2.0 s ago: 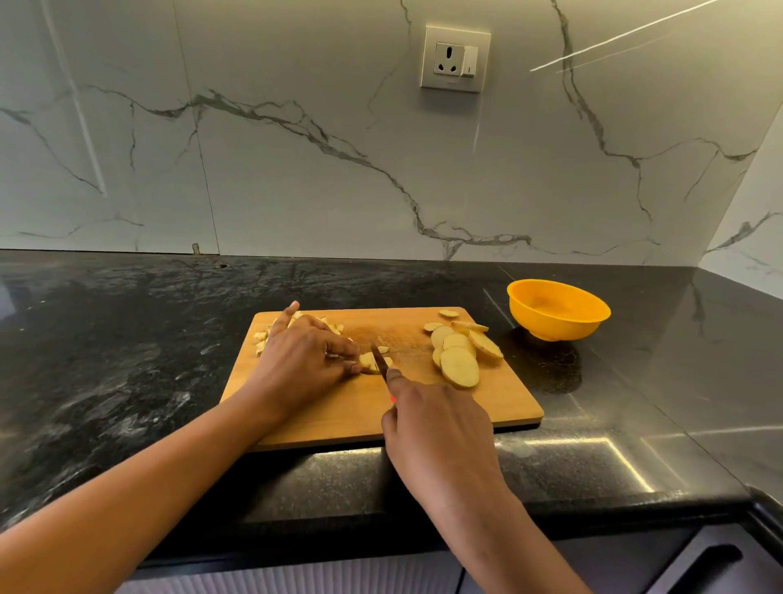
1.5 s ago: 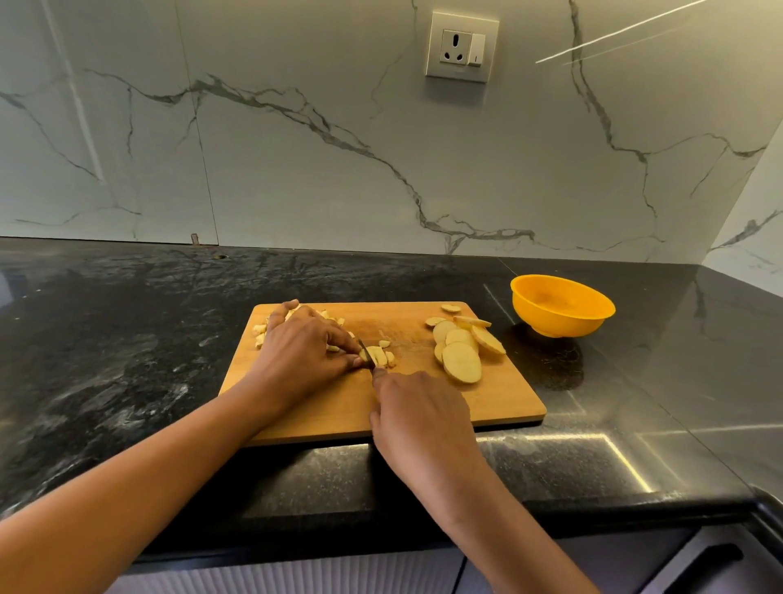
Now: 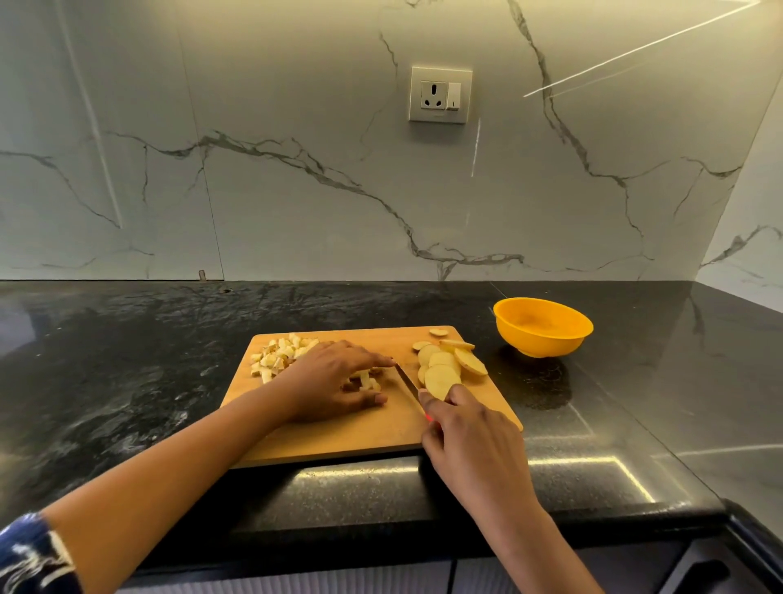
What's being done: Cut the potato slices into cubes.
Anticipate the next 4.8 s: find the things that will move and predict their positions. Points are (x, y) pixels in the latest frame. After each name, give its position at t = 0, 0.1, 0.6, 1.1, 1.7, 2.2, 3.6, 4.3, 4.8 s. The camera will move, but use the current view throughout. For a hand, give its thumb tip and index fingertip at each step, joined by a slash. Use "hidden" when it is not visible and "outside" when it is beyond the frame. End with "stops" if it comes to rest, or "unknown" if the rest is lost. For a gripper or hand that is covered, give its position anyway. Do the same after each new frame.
knife with red handle: (414, 392) (414, 387) (411, 381) (413, 374) (432, 361) (471, 339) (394, 398) (374, 405) (388, 427)
small potato end slice: (438, 332) (438, 332) (438, 332) (438, 332) (438, 332) (438, 332) (362, 396) stops
left hand: (386, 394)/(396, 359) (384, 380)/(393, 357) (300, 322)/(315, 319) (349, 361)/(350, 356) (314, 338)/(318, 329) (403, 312)/(411, 304) (349, 401)/(362, 394) (350, 416)/(368, 402) (349, 415)/(368, 398)
right hand: (414, 460)/(415, 417) (417, 458)/(419, 413) (417, 452)/(421, 407) (416, 450)/(421, 404) (436, 384)/(438, 341) (477, 351)/(478, 317) (396, 406)/(390, 364) (373, 412)/(363, 382) (394, 435)/(376, 413)

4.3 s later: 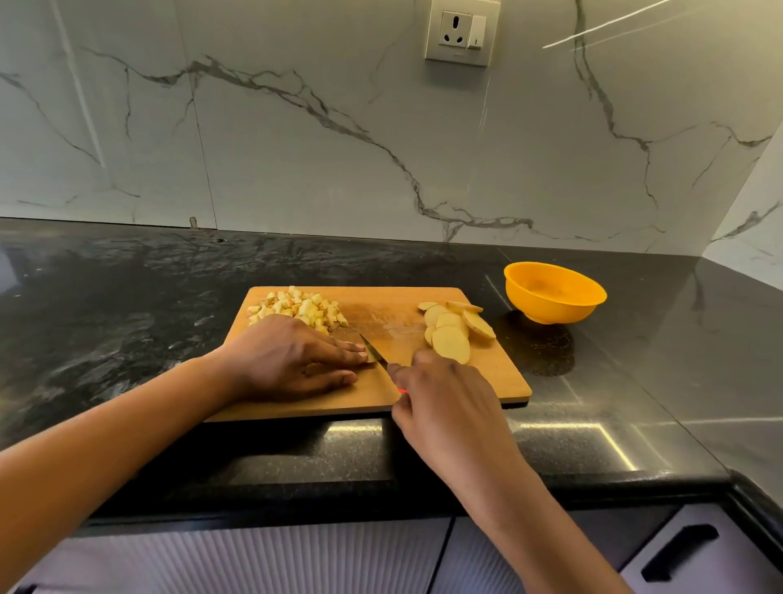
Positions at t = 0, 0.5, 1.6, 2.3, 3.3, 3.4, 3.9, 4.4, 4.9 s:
knife with red handle: (383, 363) (399, 385) (380, 360) (390, 380) (423, 346) (422, 346) (414, 355) (397, 362) (391, 368)
left hand: (357, 372)/(375, 359) (357, 371)/(375, 355) (354, 368)/(368, 359) (353, 370)/(367, 359) (357, 350)/(391, 345) (362, 350)/(391, 345) (381, 354)/(381, 346) (380, 347)/(372, 335) (375, 353)/(371, 348)
right hand: (383, 369)/(371, 338) (406, 393)/(386, 370) (380, 364)/(367, 318) (392, 386)/(376, 350) (425, 358)/(422, 316) (426, 363)/(423, 321) (410, 367)/(408, 327) (396, 372)/(388, 336) (400, 392)/(385, 378)

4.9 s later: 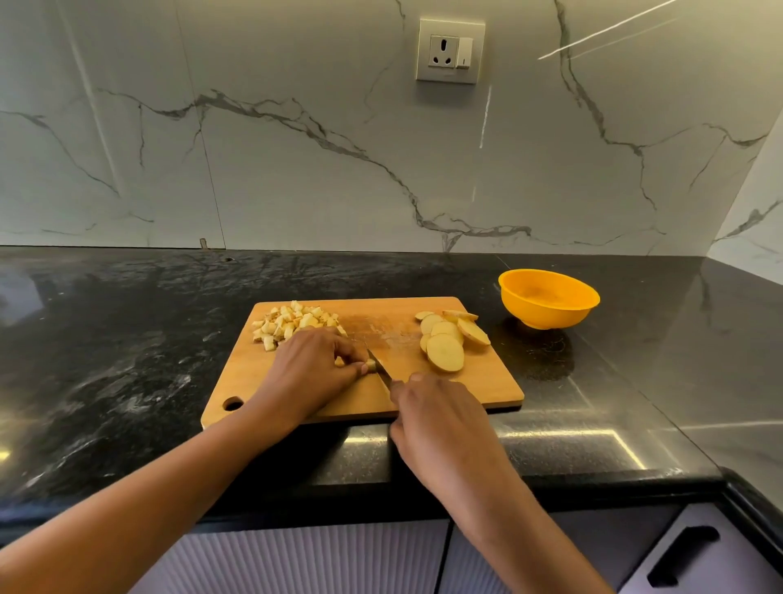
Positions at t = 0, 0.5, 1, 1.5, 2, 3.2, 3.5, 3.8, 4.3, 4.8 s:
knife with red handle: (384, 376) (377, 378) (371, 370) (404, 365) (417, 341) stops
left hand: (371, 362)/(368, 358) (361, 364)/(363, 363) (366, 362)/(361, 366) (351, 356)/(349, 347) (355, 345)/(356, 337) (309, 292)/(319, 284) (302, 312)/(312, 306) (303, 304)/(306, 293) (381, 354)/(383, 335) (305, 293)/(316, 287)
right hand: (392, 399)/(379, 386) (373, 385)/(367, 361) (370, 390)/(365, 373) (412, 375)/(393, 334) (420, 364)/(417, 323) (424, 363)/(423, 319) stops

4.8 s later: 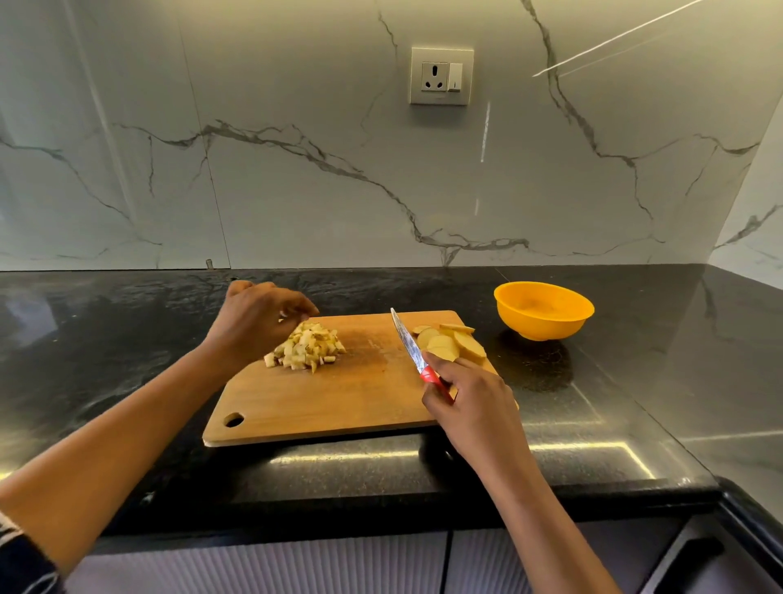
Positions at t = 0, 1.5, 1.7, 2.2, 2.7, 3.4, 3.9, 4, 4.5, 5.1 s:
knife with red handle: (417, 355) (418, 357) (397, 379) (382, 380) (374, 374) (375, 380) (375, 388) (382, 399) (381, 391) (428, 411)
small oval potato slice: (421, 329) (421, 329) (360, 369) (369, 370) (370, 372) (372, 369) stops
left hand: (304, 311)/(314, 304) (350, 370)/(372, 346) (349, 372)/(362, 366) (361, 382)/(371, 378) (366, 377)/(375, 374) (363, 372)/(370, 376) (364, 372)/(372, 372) (362, 371)/(371, 374) (352, 383)/(367, 353) (366, 371)/(381, 366)
right hand: (420, 377)/(419, 336) (425, 372)/(426, 336) (402, 388)/(396, 358) (382, 382)/(376, 360) (384, 383)/(373, 373) (375, 383)/(367, 362) (384, 413)/(370, 396) (394, 421)/(376, 400) (391, 404)/(378, 370) (439, 407)/(409, 369)

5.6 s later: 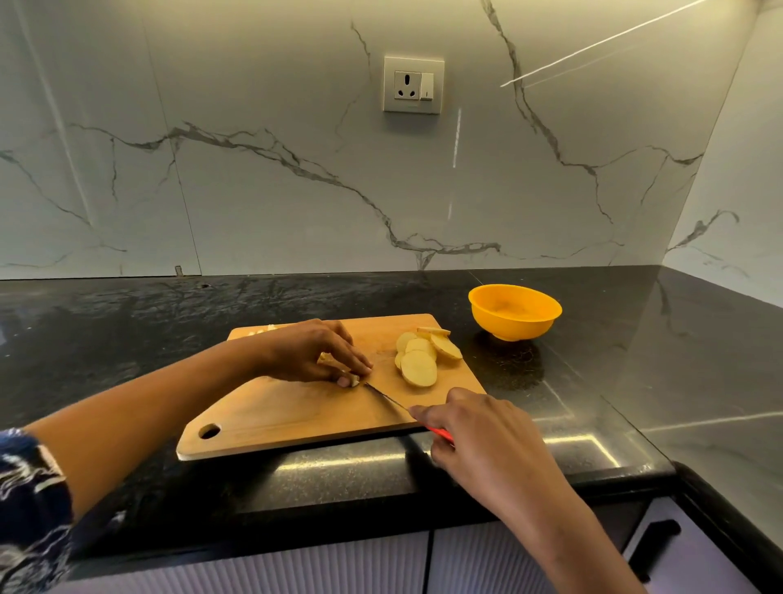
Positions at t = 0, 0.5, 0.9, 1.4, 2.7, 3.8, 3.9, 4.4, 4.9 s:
knife with red handle: (404, 409) (395, 407) (391, 405) (388, 403) (358, 392) (358, 393) (351, 390) (350, 373) (353, 371)
small oval potato slice: (357, 377) (352, 378) (345, 379) (351, 378) (351, 381) (336, 374) (332, 372) (337, 376) (337, 376)
left hand: (349, 379)/(373, 370) (351, 381)/(363, 372) (343, 390)/(353, 367) (352, 390)/(356, 371) (349, 382)/(349, 371) (313, 355)/(320, 341) (303, 347)/(315, 326) (294, 357)/(307, 348) (305, 366)/(307, 361)
right hand: (416, 410)/(391, 368) (409, 412)/(386, 366) (404, 414)/(384, 368) (398, 413)/(381, 367) (362, 412)/(351, 390) (356, 400)/(340, 355) (350, 401)/(334, 357) (379, 435)/(357, 394) (377, 432)/(362, 389)

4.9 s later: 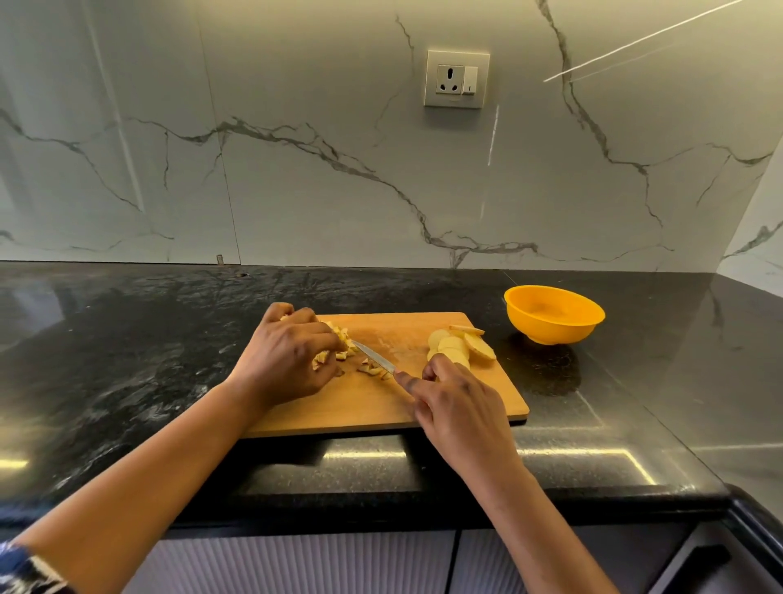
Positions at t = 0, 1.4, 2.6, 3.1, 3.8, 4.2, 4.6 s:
knife with red handle: (385, 365) (454, 310) (492, 306) (411, 349) (396, 363) (401, 380) (397, 365)
large round potato slice: (467, 329) hidden (429, 298) (375, 372) (380, 363) stops
left hand: (339, 356)/(341, 352) (334, 321)/(338, 310) (417, 283)/(417, 287) (359, 358)/(359, 347) (370, 379)/(379, 362) (380, 370)/(380, 355) (375, 373)/(376, 358)
right hand: (407, 426)/(394, 383) (465, 332)/(459, 300) (500, 322)/(501, 293) (416, 363)/(415, 329) (403, 378)/(395, 357) (408, 399)/(394, 371) (396, 375)/(392, 355)

